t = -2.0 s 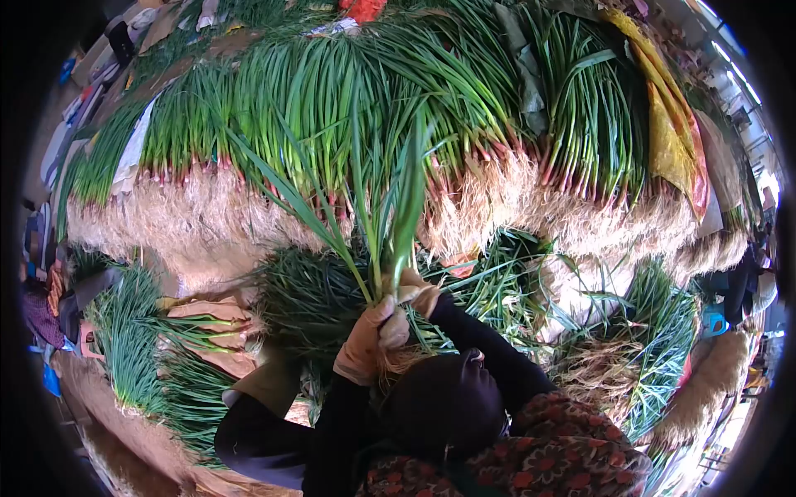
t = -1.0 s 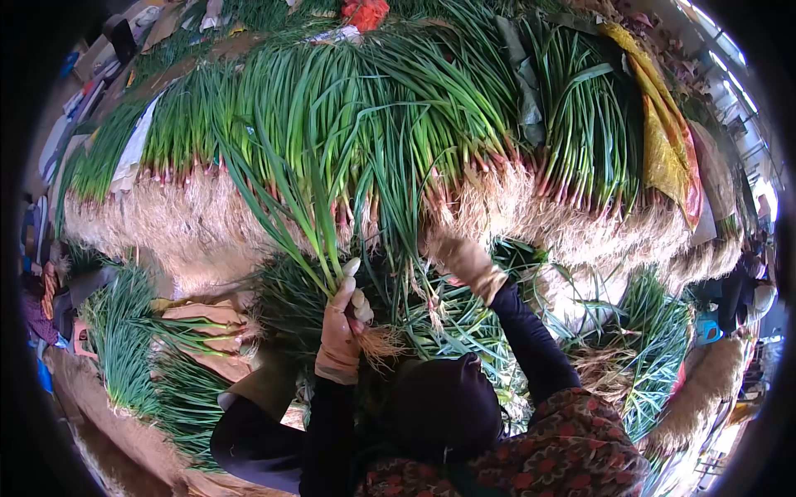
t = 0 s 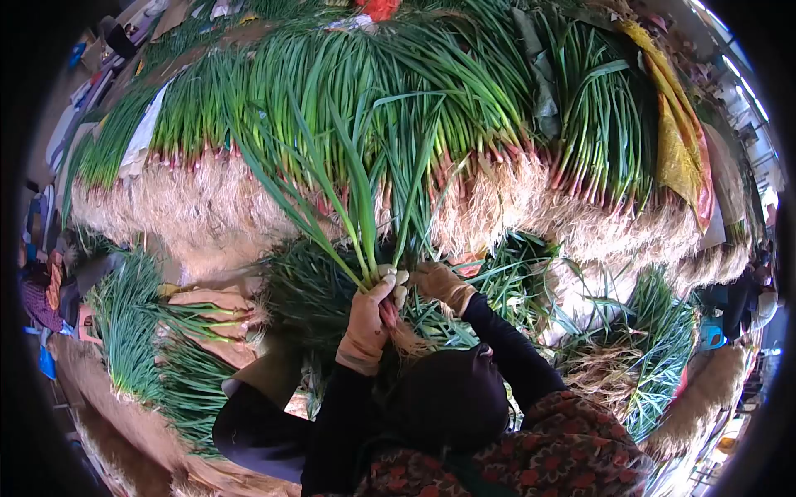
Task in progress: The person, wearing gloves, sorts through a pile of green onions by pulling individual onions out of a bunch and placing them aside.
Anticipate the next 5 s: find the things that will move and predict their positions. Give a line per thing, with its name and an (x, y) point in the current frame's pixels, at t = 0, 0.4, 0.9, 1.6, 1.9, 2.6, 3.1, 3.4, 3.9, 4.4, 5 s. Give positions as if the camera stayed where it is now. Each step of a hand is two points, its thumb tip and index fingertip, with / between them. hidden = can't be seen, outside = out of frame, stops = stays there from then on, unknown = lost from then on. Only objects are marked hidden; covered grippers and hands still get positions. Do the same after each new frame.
small bunch of green onions: (361, 248) (365, 248) (326, 233) (347, 239) (346, 246) (277, 246) (165, 335) (184, 322) (186, 322) (199, 316) (199, 316)
left hand: (388, 278)/(393, 272) (391, 286)/(396, 278) (358, 259)/(376, 249) (386, 260)/(393, 247) (385, 276)/(392, 268) (287, 296)/(284, 269) (181, 332)/(186, 336) (203, 323)/(208, 320) (194, 326)/(188, 326) (316, 237)/(320, 220) (334, 226)/(332, 209)
right hand: (406, 277)/(406, 277) (398, 274)/(400, 274) (444, 174)/(453, 173) (410, 280)/(410, 266) (410, 267)/(406, 256) (346, 351)/(346, 353) (396, 254)/(382, 246) (391, 140)/(385, 140) (381, 151)/(378, 156) (376, 140)/(373, 147) (357, 164)/(355, 170)

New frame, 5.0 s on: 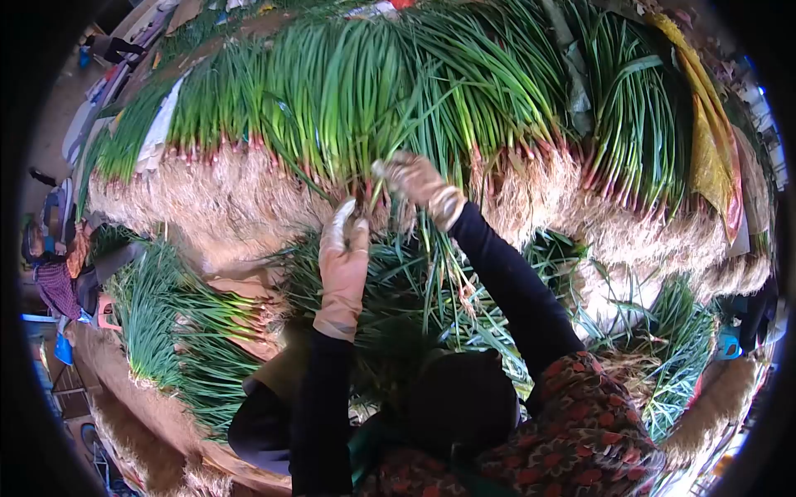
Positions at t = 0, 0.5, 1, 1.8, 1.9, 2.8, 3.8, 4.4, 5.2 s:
large bunch of green onions: hidden (376, 244) (325, 248) (383, 227) (376, 226) (386, 253) (399, 252) (332, 244) (367, 241)
left hand: (357, 225)/(355, 206) (401, 284)/(413, 274) (349, 281)/(369, 271) (434, 250)/(436, 247) (419, 253)/(422, 248) (413, 290)/(420, 295) (397, 290)/(419, 304) (363, 274)/(379, 285) (403, 267)/(409, 256)
right hand: (381, 159)/(379, 165) (455, 269)/(455, 258) (433, 288)/(451, 282) (493, 273)/(496, 272) (457, 259)/(462, 253) (422, 271)/(425, 271) (401, 270)/(392, 278) (436, 306)/(435, 305) (422, 287)/(420, 274)

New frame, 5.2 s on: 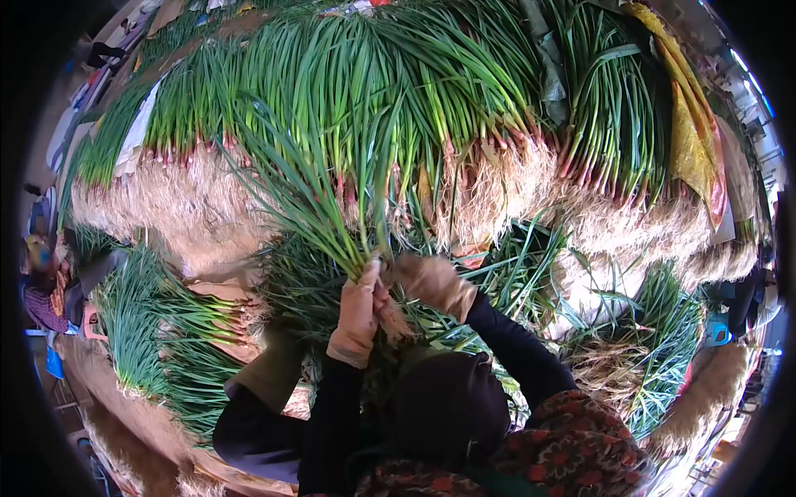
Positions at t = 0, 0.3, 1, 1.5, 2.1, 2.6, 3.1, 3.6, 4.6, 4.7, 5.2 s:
large bunch of green onions: (338, 236) (332, 240) (352, 248) (362, 252) (211, 241) (161, 306) (325, 246) (366, 254) (340, 233) (349, 227) (385, 239)
left hand: (375, 262)/(381, 250) (365, 270)/(374, 261) (386, 278)/(391, 282) (401, 285)/(402, 287) (277, 323)/(289, 314) (226, 364)/(242, 351) (385, 273)/(393, 271) (417, 297)/(424, 294) (386, 273)/(399, 258) (391, 269)/(404, 255) (434, 292)/(435, 289)
right hand: (396, 282)/(394, 269) (411, 233)/(404, 224) (391, 265)/(394, 272) (410, 261)/(410, 258) (298, 355)/(300, 338) (304, 347)/(304, 328) (453, 286)/(447, 278) (414, 277)/(416, 269) (441, 170)/(448, 160) (438, 158)/(455, 148) (438, 256)/(431, 242)

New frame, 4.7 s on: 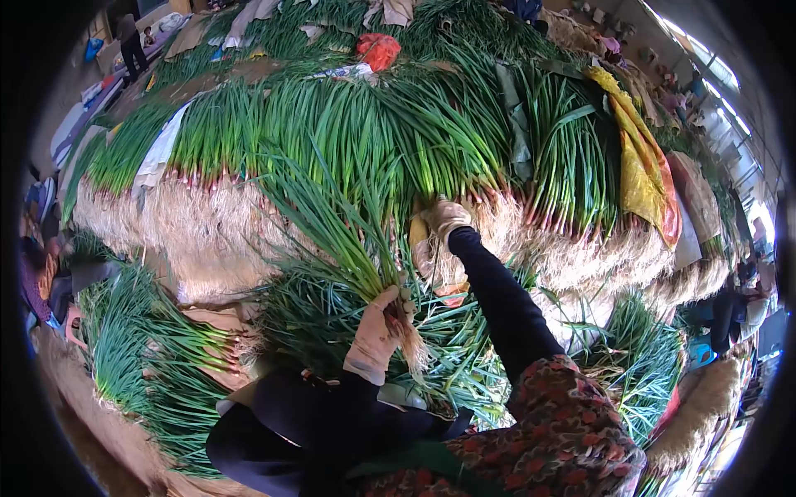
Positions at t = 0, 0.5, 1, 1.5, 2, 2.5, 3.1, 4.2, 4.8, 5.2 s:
large bunch of green onions: (361, 255) (387, 268) (344, 267) (358, 268) (357, 266) (359, 263) (350, 251) (360, 252) (355, 263) (359, 267)
left hand: (393, 289)/(402, 279) (425, 311)/(425, 309) (381, 299)/(382, 298) (387, 297)/(387, 302) (388, 301)/(387, 301) (391, 296)/(395, 299) (388, 284)/(394, 279) (388, 288)/(399, 284) (384, 295)/(386, 298) (394, 305)/(394, 304)
right hand: (426, 211)/(440, 204) (428, 284)/(422, 273) (590, 361)/(588, 359) (392, 314)/(388, 307) (385, 286)/(390, 282) (397, 267)/(395, 278) (403, 259)/(410, 252) (428, 244)/(438, 241) (434, 277)/(431, 274) (401, 279)/(401, 273)

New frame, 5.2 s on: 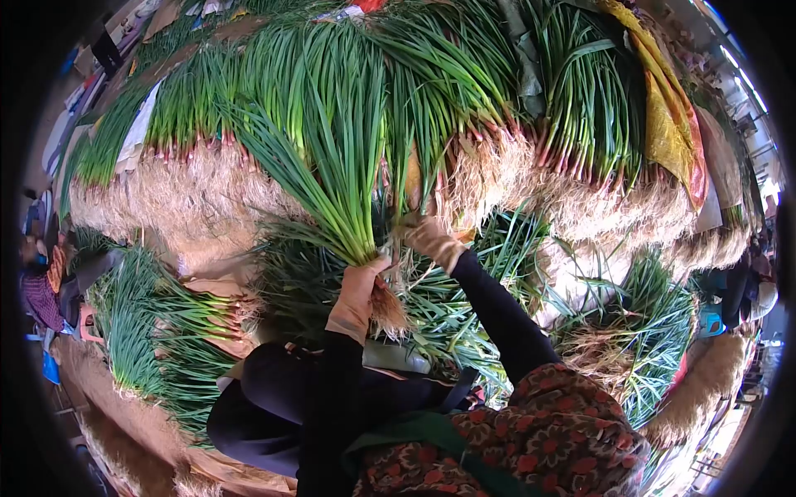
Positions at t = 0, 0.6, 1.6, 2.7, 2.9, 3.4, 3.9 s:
large bunch of green onions: (345, 221) (352, 219) (327, 207) (352, 210) (348, 217) (363, 219) (339, 200)
left hand: (386, 263)/(386, 261) (389, 256)/(394, 265) (366, 244)/(374, 226) (392, 249)/(404, 246) (393, 259)/(398, 266) (394, 257)/(403, 272) (374, 242)/(393, 238)
right hand: (395, 230)/(397, 223) (406, 212)/(400, 213) (410, 211)/(418, 210) (441, 246)/(422, 250) (413, 258)/(404, 272) (423, 201)/(422, 207) (489, 156)/(490, 147)

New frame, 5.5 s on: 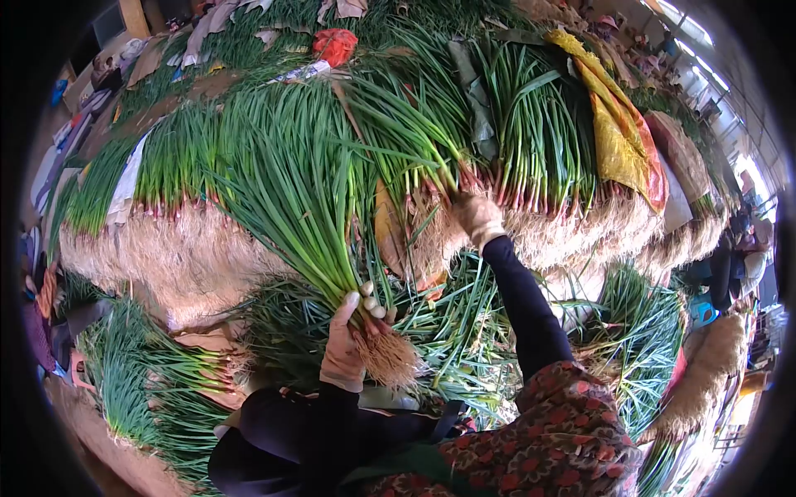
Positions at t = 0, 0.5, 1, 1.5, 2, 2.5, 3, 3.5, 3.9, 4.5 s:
large bunch of green onions: (323, 255) (332, 266) (300, 261) (315, 260) (323, 267) (318, 265) (317, 263) (332, 265) (326, 272) (334, 269)
left hand: (352, 294)/(373, 286) (370, 301)/(385, 304) (332, 300)/(350, 296) (354, 293)/(372, 285) (358, 299)/(379, 301) (354, 297)/(375, 290) (354, 299)/(370, 290) (360, 298)/(381, 290) (362, 303)/(382, 300) (363, 301)/(382, 303)
right hand: (458, 205)/(461, 203) (375, 280)/(379, 297) (395, 275)/(394, 273) (418, 241)/(430, 231) (365, 275)/(367, 291) (462, 226)/(460, 216) (425, 205)/(436, 190) (394, 323)/(396, 314) (372, 272)/(371, 275) (402, 263)/(392, 267)

